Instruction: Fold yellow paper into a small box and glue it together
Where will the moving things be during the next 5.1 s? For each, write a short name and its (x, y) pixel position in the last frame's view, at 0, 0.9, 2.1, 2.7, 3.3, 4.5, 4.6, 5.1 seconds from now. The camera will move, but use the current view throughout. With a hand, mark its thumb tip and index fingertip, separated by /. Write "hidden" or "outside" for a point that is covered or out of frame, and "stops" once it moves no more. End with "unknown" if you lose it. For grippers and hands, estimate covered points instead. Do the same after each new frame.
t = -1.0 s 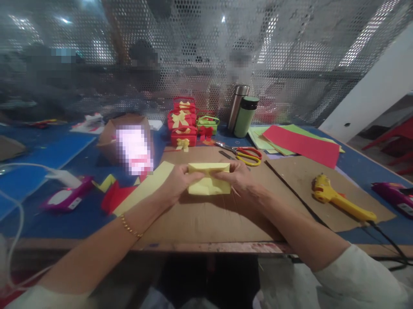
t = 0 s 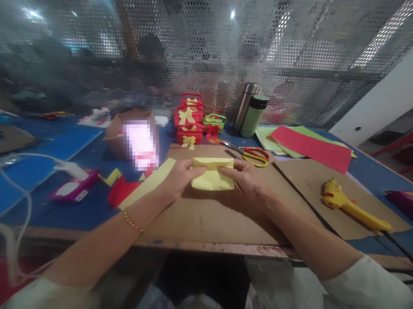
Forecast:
small folded yellow paper box: (213, 174) (209, 176) (203, 181) (212, 188) (211, 196) (209, 193) (207, 188) (207, 187)
left hand: (209, 171)/(210, 166) (202, 170)/(205, 162) (202, 169)/(203, 165) (210, 176)/(213, 176) (215, 181)/(205, 190) (208, 181)/(203, 189) (206, 177)/(202, 186) (204, 176)/(200, 184)
right hand: (217, 171)/(214, 168) (221, 172)/(217, 163) (225, 176)/(212, 170) (214, 178)/(221, 186) (212, 183)/(219, 191) (210, 180)/(220, 190) (215, 169)/(221, 185) (212, 176)/(220, 187)

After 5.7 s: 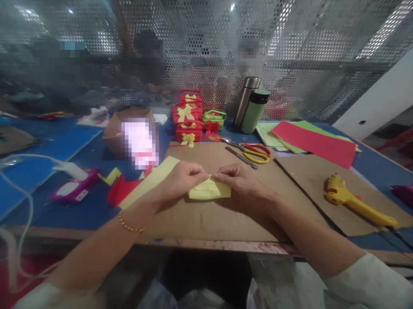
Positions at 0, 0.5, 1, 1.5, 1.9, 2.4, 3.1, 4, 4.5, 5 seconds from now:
small folded yellow paper box: (210, 188) (211, 192) (213, 186) (213, 185) (213, 186) (211, 192) (208, 184) (209, 180) (203, 176) (210, 165)
left hand: (209, 177)/(204, 185) (210, 179)/(206, 186) (205, 173)/(201, 181) (204, 170)/(194, 181) (202, 172)/(189, 180) (210, 180)/(202, 189) (206, 175)/(198, 183) (204, 172)/(198, 180) (194, 155)/(194, 166) (175, 142)/(175, 146)
right hand: (209, 177)/(223, 188) (210, 179)/(224, 190) (214, 176)/(228, 186) (215, 175)/(227, 185) (215, 174)/(227, 186) (212, 179)/(225, 190) (214, 172)/(227, 184) (217, 169)/(229, 179) (220, 164)/(226, 174) (224, 157)/(224, 164)

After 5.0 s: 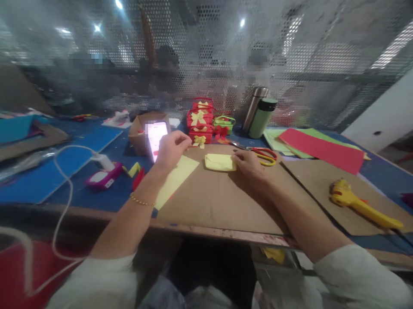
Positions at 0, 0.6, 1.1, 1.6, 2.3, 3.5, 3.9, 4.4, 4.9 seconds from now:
long yellow paper sheet: (175, 179) (168, 182) (198, 200) (201, 202) (255, 220) (239, 220) (237, 205) (234, 204) (232, 204)
left hand: (191, 140)/(191, 143) (185, 191)/(185, 179) (211, 212)/(215, 203) (209, 188)/(212, 181) (208, 196)/(210, 183) (207, 218)/(209, 219) (203, 193)/(202, 198) (203, 194)/(200, 197) (200, 193)/(196, 200)
right hand: (233, 157)/(233, 163) (243, 154)/(235, 154) (239, 170)/(232, 173) unknown

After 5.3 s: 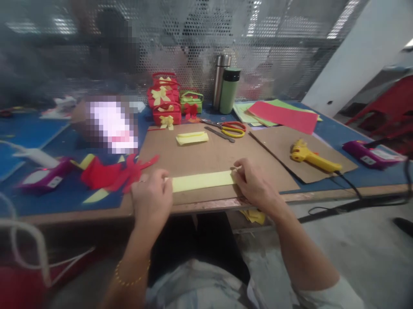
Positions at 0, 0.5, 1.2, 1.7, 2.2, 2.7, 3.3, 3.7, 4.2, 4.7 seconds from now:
left hand: (167, 179)/(167, 178) (166, 182)/(167, 177) (168, 183)/(172, 185) (174, 183)/(188, 179) (179, 182)/(197, 178) (182, 182)/(198, 175) (180, 181)/(199, 176) (180, 179)/(198, 172) (202, 199)/(206, 189) (180, 203)/(185, 191)
right hand: (236, 171)/(234, 167) (236, 173)/(234, 169) (235, 173)/(234, 169) (237, 172)/(234, 171) (234, 171)/(228, 172) (206, 204)/(204, 183) (243, 189)/(243, 178) (206, 200)/(204, 181) (207, 203)/(206, 180) (208, 205)/(205, 184)

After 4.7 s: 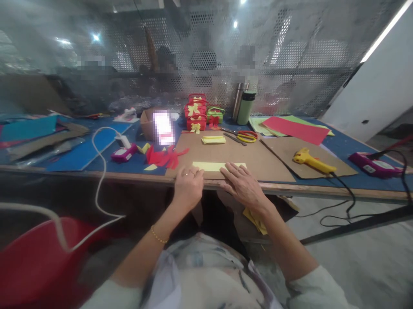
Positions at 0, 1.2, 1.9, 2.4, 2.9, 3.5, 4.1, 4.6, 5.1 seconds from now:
slim gray metal knife: (236, 140) (236, 140) (236, 140) (236, 140) (236, 140) (236, 140) (236, 140) (244, 146) (254, 153)
left hand: (202, 177)/(205, 172) (202, 174)/(198, 176) (227, 182)/(221, 164) (228, 186)/(225, 167) (227, 188)/(225, 167) (208, 186)/(205, 168) (210, 186)/(205, 168) (221, 167)/(212, 166) (229, 166)/(228, 160)
right hand: (221, 183)/(220, 170) (222, 185)/(220, 170) (223, 184)/(220, 168) (241, 185)/(242, 172) (224, 183)/(224, 167) (227, 177)/(228, 171) (240, 141)/(239, 142) (243, 143)/(242, 144) (250, 136)/(248, 139)

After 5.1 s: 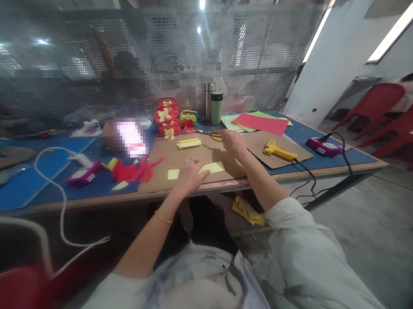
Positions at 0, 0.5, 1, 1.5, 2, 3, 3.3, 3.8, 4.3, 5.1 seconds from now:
slim gray metal knife: (228, 152) (241, 159) (235, 168) (237, 170) (236, 172) stops
left hand: (208, 170)/(205, 164) (206, 171)/(205, 167) (206, 172)/(206, 167) (208, 169)/(216, 165) stops
right hand: (223, 137)/(222, 139) (250, 165)/(244, 162) (242, 170)/(232, 168) (241, 171)/(231, 169) (241, 174)/(232, 172) (241, 175)/(231, 173) (240, 174)/(230, 172) (240, 175)/(230, 173) (237, 174)/(227, 173) (236, 175)/(226, 174)

